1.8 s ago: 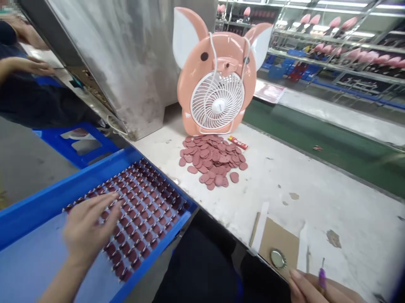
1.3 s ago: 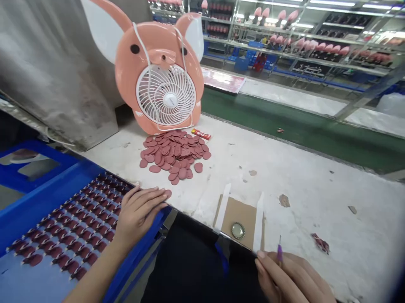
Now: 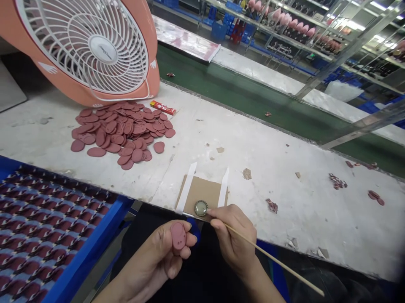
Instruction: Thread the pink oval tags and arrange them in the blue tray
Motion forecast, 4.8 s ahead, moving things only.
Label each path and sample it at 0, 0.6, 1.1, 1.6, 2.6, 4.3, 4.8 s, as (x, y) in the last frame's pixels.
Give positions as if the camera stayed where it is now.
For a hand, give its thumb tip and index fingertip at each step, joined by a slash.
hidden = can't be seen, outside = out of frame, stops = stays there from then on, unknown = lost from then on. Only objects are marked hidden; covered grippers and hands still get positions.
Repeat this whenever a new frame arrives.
wooden stick with purple needle tip: (266, 253) (242, 277) (239, 272) (258, 224) (262, 239) hidden hidden
pink oval tag: (178, 236) (187, 238) (186, 240) (178, 230) (179, 234) hidden hidden
small red and white figurine: (170, 75) (170, 75) (170, 75) (170, 75) (170, 75) (170, 75) (256, 82)
left hand: (175, 227)/(188, 228) (185, 237)/(197, 231) (184, 237)/(196, 230) (176, 226)/(186, 220) (178, 233)/(188, 225) unknown
right hand: (216, 221)/(207, 214) (233, 290)/(209, 262) (221, 277)/(201, 259) (217, 209)/(206, 211) (224, 225)/(208, 224) (247, 95)/(250, 98) (239, 96)/(242, 96)

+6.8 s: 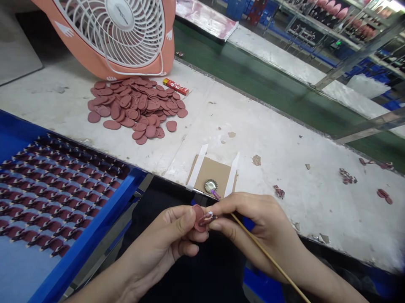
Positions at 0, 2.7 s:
pink oval tag: (199, 218) (185, 226)
small red and white figurine: (208, 218) (192, 250)
left hand: (201, 209)/(206, 224) (191, 235)/(197, 221)

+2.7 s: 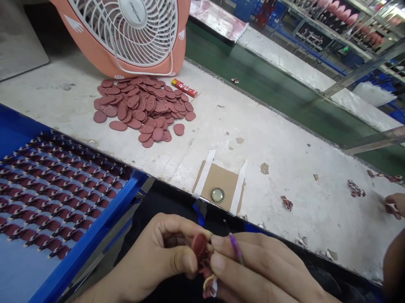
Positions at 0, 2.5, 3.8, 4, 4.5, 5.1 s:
wooden stick with purple needle tip: hidden hidden (247, 231) (243, 233) (249, 244) (293, 238)
pink oval tag: (199, 247) outside hidden hidden hidden hidden
pink oval tag: (118, 125) (118, 125) (165, 192) (199, 214) (205, 243) (189, 200)
small red and white figurine: (209, 279) outside hidden hidden hidden hidden
left hand: (207, 260)/(210, 240) outside (153, 191)/(160, 177) (199, 212)/(199, 196) (195, 231)/(212, 228) (188, 194)/(196, 188)

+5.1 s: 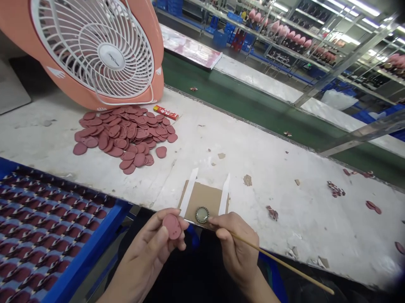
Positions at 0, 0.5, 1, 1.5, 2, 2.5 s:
wooden stick with purple needle tip: (269, 255) (281, 274) (245, 297) (279, 270) (285, 250) (260, 271)
pink oval tag: (171, 226) (184, 239) (191, 251) (188, 243) (184, 239) (188, 243)
left hand: (168, 221)/(178, 212) (180, 238)/(189, 225) (188, 249)/(196, 236) (185, 241)/(191, 229) (184, 232)/(189, 221) (185, 238)/(190, 228)
right hand: (221, 231)/(210, 222) (250, 266)/(226, 253) outside/(209, 273) (238, 249)/(218, 241) (232, 229)/(217, 229) (220, 259)/(202, 255)

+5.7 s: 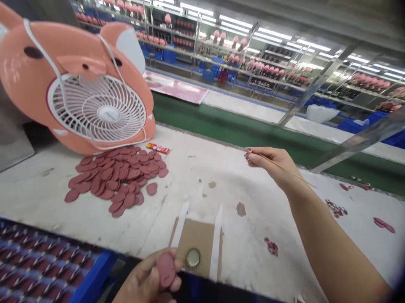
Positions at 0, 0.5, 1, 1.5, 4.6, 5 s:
wooden stick with purple needle tip: (285, 168) outside outside outside hidden outside
small red and white figurine: (249, 154) outside outside outside outside outside
right hand: (247, 155)/(245, 155) outside outside outside unknown

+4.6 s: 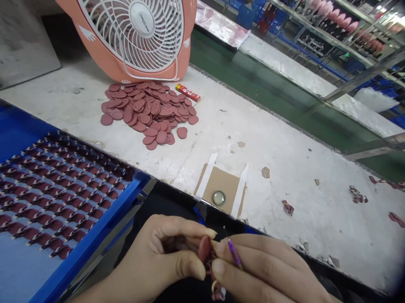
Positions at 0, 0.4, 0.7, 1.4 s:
wooden stick with purple needle tip: hidden (249, 244) (248, 249) (266, 248)
pink oval tag: (204, 250) (203, 236) (219, 209) (201, 190)
small red and white figurine: (216, 282) (213, 261) (214, 228) (189, 198)
left hand: (219, 269)/(217, 239) (213, 250)/(216, 224) (206, 221)/(202, 202) (192, 200)/(189, 200)

